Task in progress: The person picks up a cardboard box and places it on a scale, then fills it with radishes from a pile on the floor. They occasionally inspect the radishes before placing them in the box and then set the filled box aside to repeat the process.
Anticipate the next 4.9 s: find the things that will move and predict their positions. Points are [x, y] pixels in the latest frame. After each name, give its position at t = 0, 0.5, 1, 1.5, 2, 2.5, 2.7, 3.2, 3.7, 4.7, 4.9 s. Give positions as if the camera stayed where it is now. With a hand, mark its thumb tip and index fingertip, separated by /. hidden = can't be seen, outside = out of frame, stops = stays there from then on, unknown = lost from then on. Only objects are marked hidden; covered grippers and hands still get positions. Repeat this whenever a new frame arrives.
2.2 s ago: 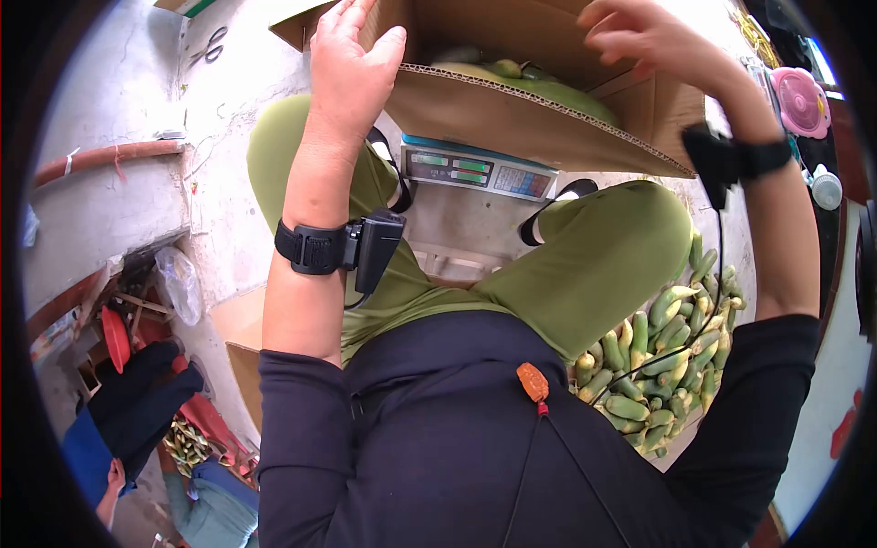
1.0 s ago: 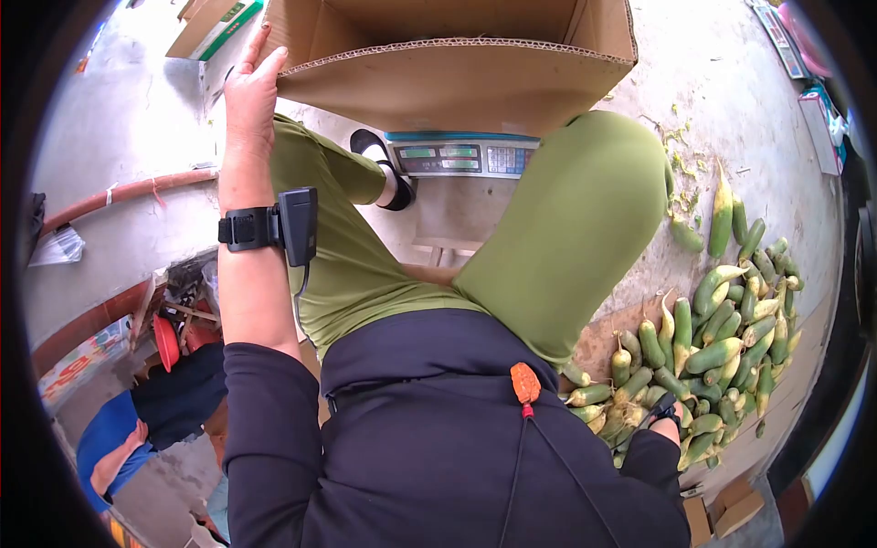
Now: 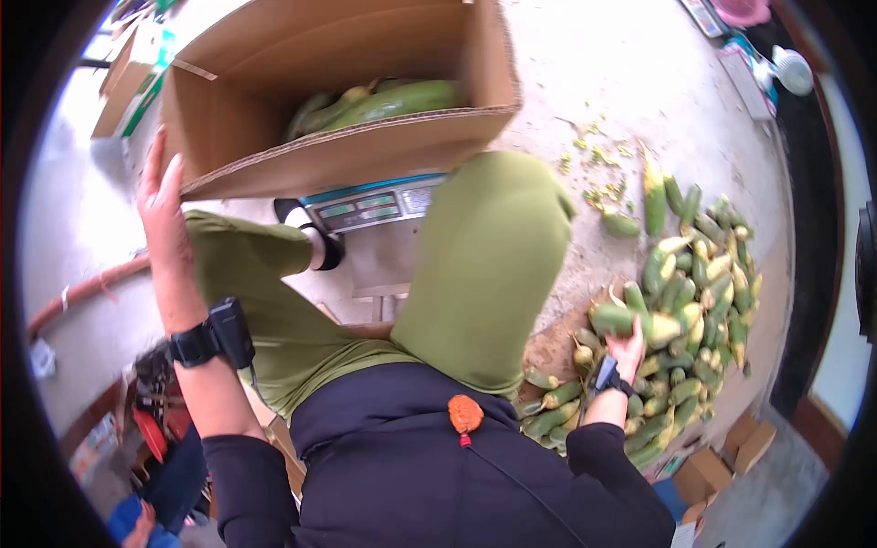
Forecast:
large green and yellow radish: [633, 325] outside [362, 78] [375, 75] stops
dull green radish: hidden [615, 353] [615, 353] [615, 353] [615, 353] [615, 353] [615, 353] [613, 346] [661, 259] [289, 112] [289, 112]
left hand: [174, 157]/[165, 129] [174, 159]/[161, 131] [178, 161]/[160, 135] [165, 157]/[151, 138] [136, 174]/[122, 155] [169, 159]/[160, 137] [187, 147]/[178, 124] [185, 153]/[175, 127] [192, 150]/[180, 130] [186, 164]/[164, 140] [174, 172]/[156, 153]
right hand: [638, 317]/[629, 312] outside [356, 71]/[327, 51] [695, 71]/[686, 53] [637, 317]/[639, 311] [596, 369]/[609, 364] [580, 395]/[595, 388] [604, 366]/[631, 345] [655, 263]/[672, 247] outside [696, 42]/[679, 16]

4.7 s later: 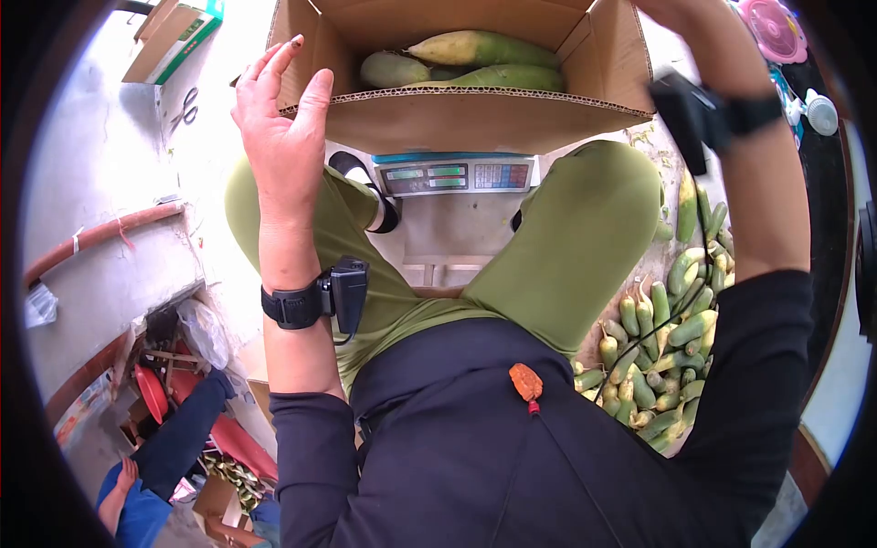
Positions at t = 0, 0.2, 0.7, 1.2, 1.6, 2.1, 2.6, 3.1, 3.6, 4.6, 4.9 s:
green radish with thin root: [629, 314] [629, 314] [629, 314] [629, 314] [629, 314] [624, 317] [636, 334] [691, 315] [715, 20] [423, 34] [423, 34]
left hand: [328, 74]/[305, 42] [305, 80]/[284, 54] [342, 67]/[323, 38] [353, 54]/[340, 27] [354, 49]/[346, 27] [355, 50]/[342, 25] [348, 54]/[343, 29] [356, 57]/[352, 28] [322, 71]/[307, 38] [320, 69]/[304, 36] [345, 66]/[336, 33]
right hand: outside [767, 100]/[756, 75] [642, 331]/[648, 327] [642, 327]/[663, 314] [632, 320]/[646, 299] [613, 302]/[614, 300] [644, 315]/[641, 315] [728, 322]/[723, 318] unknown

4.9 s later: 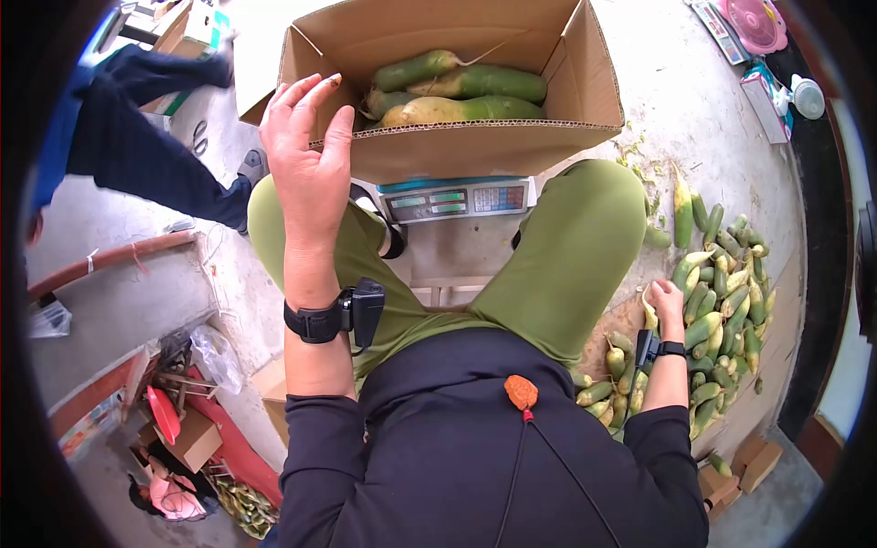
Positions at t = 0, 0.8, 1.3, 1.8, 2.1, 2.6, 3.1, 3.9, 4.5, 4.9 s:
open brown cardboard box: [449, 89] [449, 89] [449, 89] [449, 89] [445, 77] [460, 87] [480, 79] [484, 81] [458, 76] [434, 71]
open brown cardboard box: hidden [321, 429] [321, 429] [321, 429] [321, 429] [321, 429] [315, 408] [352, 469] [324, 477] [324, 477]
left hand: [349, 110]/[339, 82] [179, 239]/[171, 222] [239, 408]/[238, 405] [200, 189]/[204, 184] [301, 82]/[270, 82] [256, 272]/[245, 262] [340, 359]/[338, 352] [389, 421]/[386, 418] [258, 256]/[248, 246] [311, 77]/[291, 62]
right hand: [653, 283]/[654, 283] [688, 184]/[692, 165] [677, 181]/[674, 169] [660, 71]/[659, 102] [580, 47]/[618, 85] [579, 55]/[611, 72] [586, 51]/[611, 66] [589, 52]/[613, 67] [572, 48]/[622, 79] [572, 46]/[610, 73]

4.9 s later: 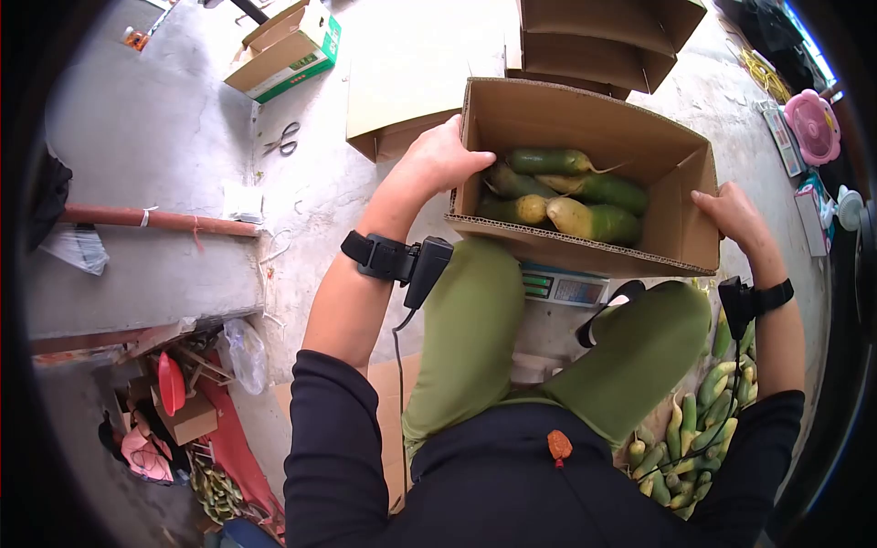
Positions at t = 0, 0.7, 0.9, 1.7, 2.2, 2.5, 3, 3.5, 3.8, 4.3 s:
open brown cardboard box: [582, 181] [354, 223] [291, 319] [335, 453] [350, 440] [343, 440] [352, 467] [359, 465] [360, 461] [357, 449]
left hand: [481, 150]/[454, 121] [245, 275]/[244, 254] [233, 376]/[224, 357] [290, 462]/[268, 455] [425, 364]/[421, 364] [423, 386]/[418, 390] [426, 442]/[427, 448] [384, 423]/[384, 412] [391, 433]/[391, 427] [397, 409]/[393, 412]
right hand: [694, 191]/[713, 218] [470, 135]/[506, 130] [352, 274]/[364, 269] [325, 353]/[349, 345] [633, 198]/[646, 214] [665, 183]/[669, 203] [649, 176]/[652, 193] [679, 194]/[680, 210] [691, 200]/[692, 214] [727, 233]/[726, 244]

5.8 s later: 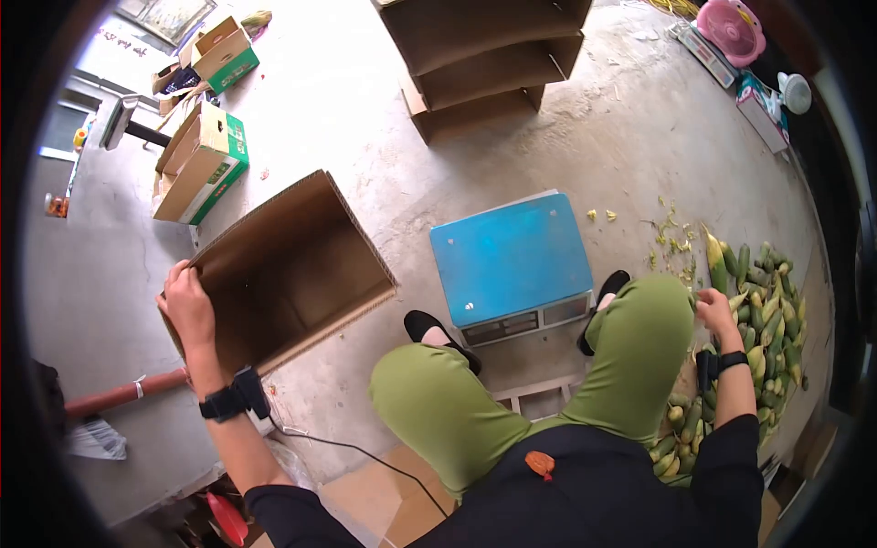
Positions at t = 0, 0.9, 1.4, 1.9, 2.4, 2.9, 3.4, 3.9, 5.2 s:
open brown cardboard box: [281, 281] [522, 240] [529, 244] stops
short green radish: hidden hidden hidden hidden [690, 412] [690, 412] [690, 412] [696, 379] [727, 267]
left hand: [190, 268]/[194, 268] [409, 164]/[398, 179] [435, 182]/[425, 195] [454, 239]/[443, 207] [558, 351]/[551, 323] [572, 352]/[552, 320] [560, 345]/[536, 312] [644, 335]/[632, 297] [787, 312]/[767, 291]
right hand: [699, 303]/[699, 295] [680, 246]/[667, 229] [677, 231]/[662, 214] [736, 270]/[731, 260] [677, 416]/[676, 414] [689, 423]/[689, 422] [688, 414]/[702, 409] [696, 386]/[710, 373] [797, 259]/[792, 252]

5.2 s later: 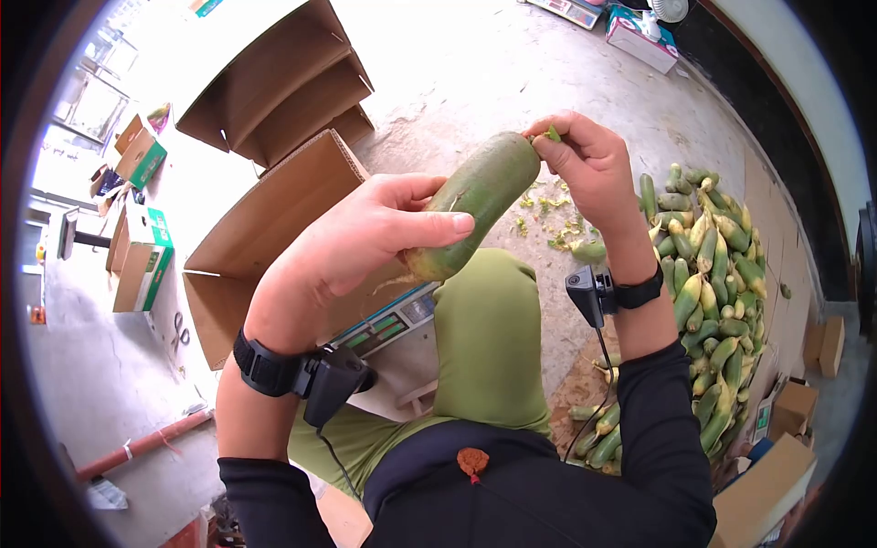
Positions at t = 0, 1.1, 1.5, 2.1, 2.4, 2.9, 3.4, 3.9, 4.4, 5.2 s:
short green radish: [474, 203] [305, 266] [356, 262] hidden hidden hidden hidden hidden [343, 289] [343, 289]
tapered green and yellow radish: [646, 317] [646, 317] [646, 317] [646, 317] [646, 317] [646, 317] [648, 312] [646, 221] [304, 210] [308, 254]
left hand: [473, 219]/[475, 206] [298, 270]/[297, 257] [344, 274]/[357, 256] [306, 253]/[318, 227] [271, 266]/[268, 243] [279, 291]/[276, 270] [260, 343]/[256, 322] [278, 284]/[279, 243] [268, 310]/[245, 233] [273, 274]/[269, 257]
right hand: [537, 139]/[529, 137] [570, 312]/[568, 306] [570, 348]/[571, 343] [632, 356]/[636, 352] [659, 357]/[668, 354] [650, 354]/[651, 357] [679, 339]/[676, 336] [742, 214]/[725, 213] [347, 18]/[328, 44] [554, 226]/[549, 233]

